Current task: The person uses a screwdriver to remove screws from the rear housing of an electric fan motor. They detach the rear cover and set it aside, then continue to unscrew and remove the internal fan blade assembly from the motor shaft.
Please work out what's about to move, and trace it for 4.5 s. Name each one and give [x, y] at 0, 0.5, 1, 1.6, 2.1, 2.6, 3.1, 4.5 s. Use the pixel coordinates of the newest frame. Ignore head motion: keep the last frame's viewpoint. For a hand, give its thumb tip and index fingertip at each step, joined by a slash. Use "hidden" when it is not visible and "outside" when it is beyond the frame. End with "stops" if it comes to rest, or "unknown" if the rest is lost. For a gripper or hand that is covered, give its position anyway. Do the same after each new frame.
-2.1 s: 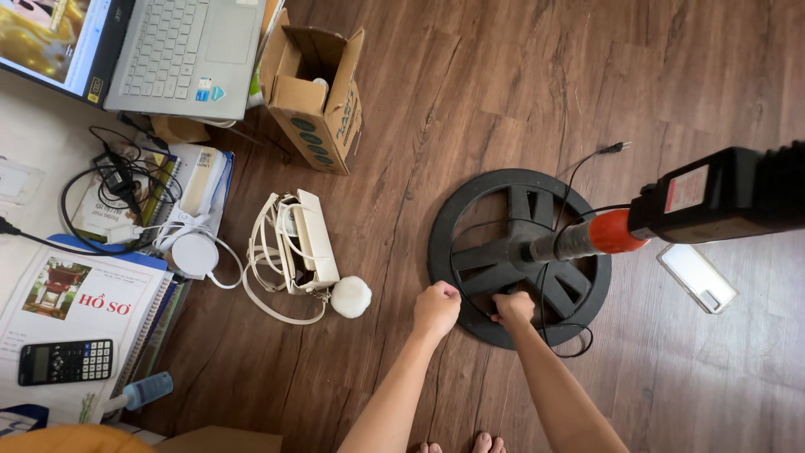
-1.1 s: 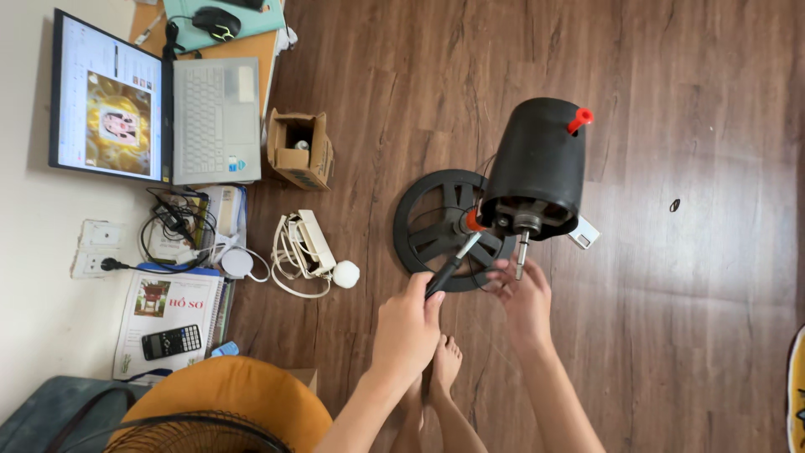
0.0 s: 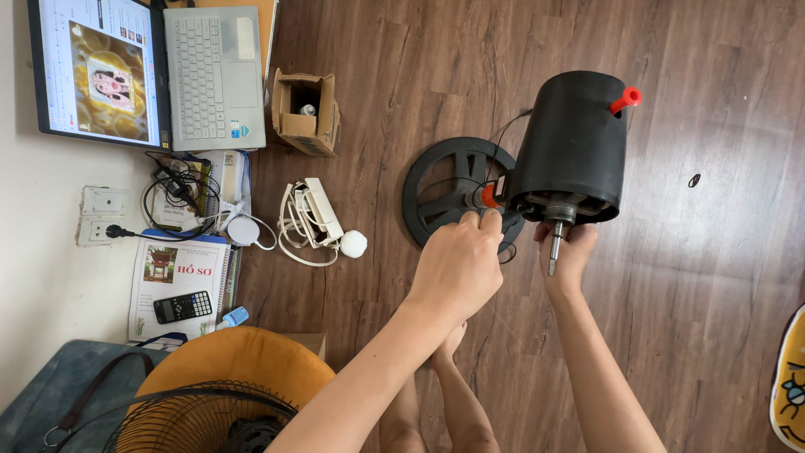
left hand: [485, 248]/[487, 233] [542, 230]/[534, 231] [540, 219]/[532, 216] [544, 211]/[527, 228] [544, 215]/[529, 219] [549, 219]/[538, 216] [526, 208]/[520, 234] [511, 231]/[509, 223]
right hand: [558, 225]/[551, 225] [541, 218]/[547, 219] [540, 221]/[548, 226] [548, 223]/[551, 222] [547, 221]/[553, 225] [548, 220]/[551, 222] [557, 220]/[552, 222] [562, 213]/[557, 217]

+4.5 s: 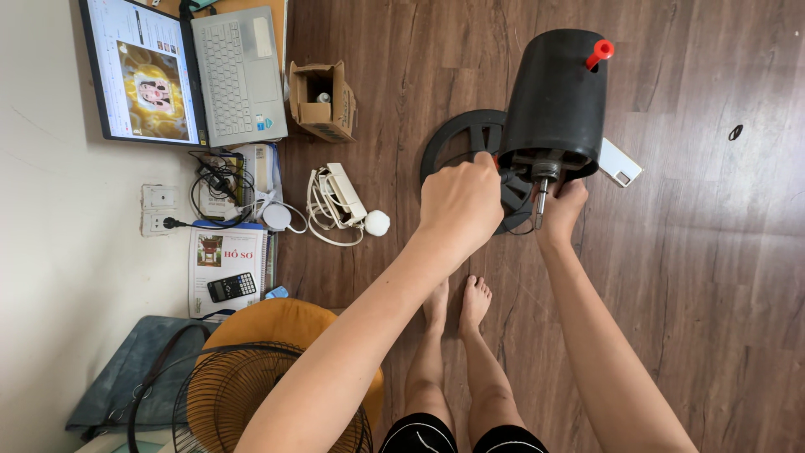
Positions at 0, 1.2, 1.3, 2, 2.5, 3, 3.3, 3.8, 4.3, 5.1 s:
black-handled screwdriver: hidden hidden hidden hidden hidden hidden hidden hidden [441, 172] [540, 2]
black fan motor head with red knob: [556, 106] [556, 108] [556, 107] [555, 105] [558, 104] [554, 109] [553, 113] [549, 109] [554, 92] [554, 21]
left hand: [480, 192]/[478, 185] [494, 178]/[487, 180] [490, 183]/[489, 181] [500, 192]/[500, 185] [523, 184]/[518, 180] [495, 187]/[498, 197] [499, 194]/[500, 206] [469, 229]/[457, 231] [447, 196]/[419, 209] [510, 38]/[494, 40]
right hand: [549, 175]/[544, 179] [551, 178]/[548, 182] [548, 179]/[548, 183] [544, 178]/[547, 191] [541, 179]/[546, 178] [547, 186]/[549, 192] [544, 197]/[538, 193] [558, 175]/[545, 181] [567, 160]/[558, 177] [570, 97]/[560, 114]

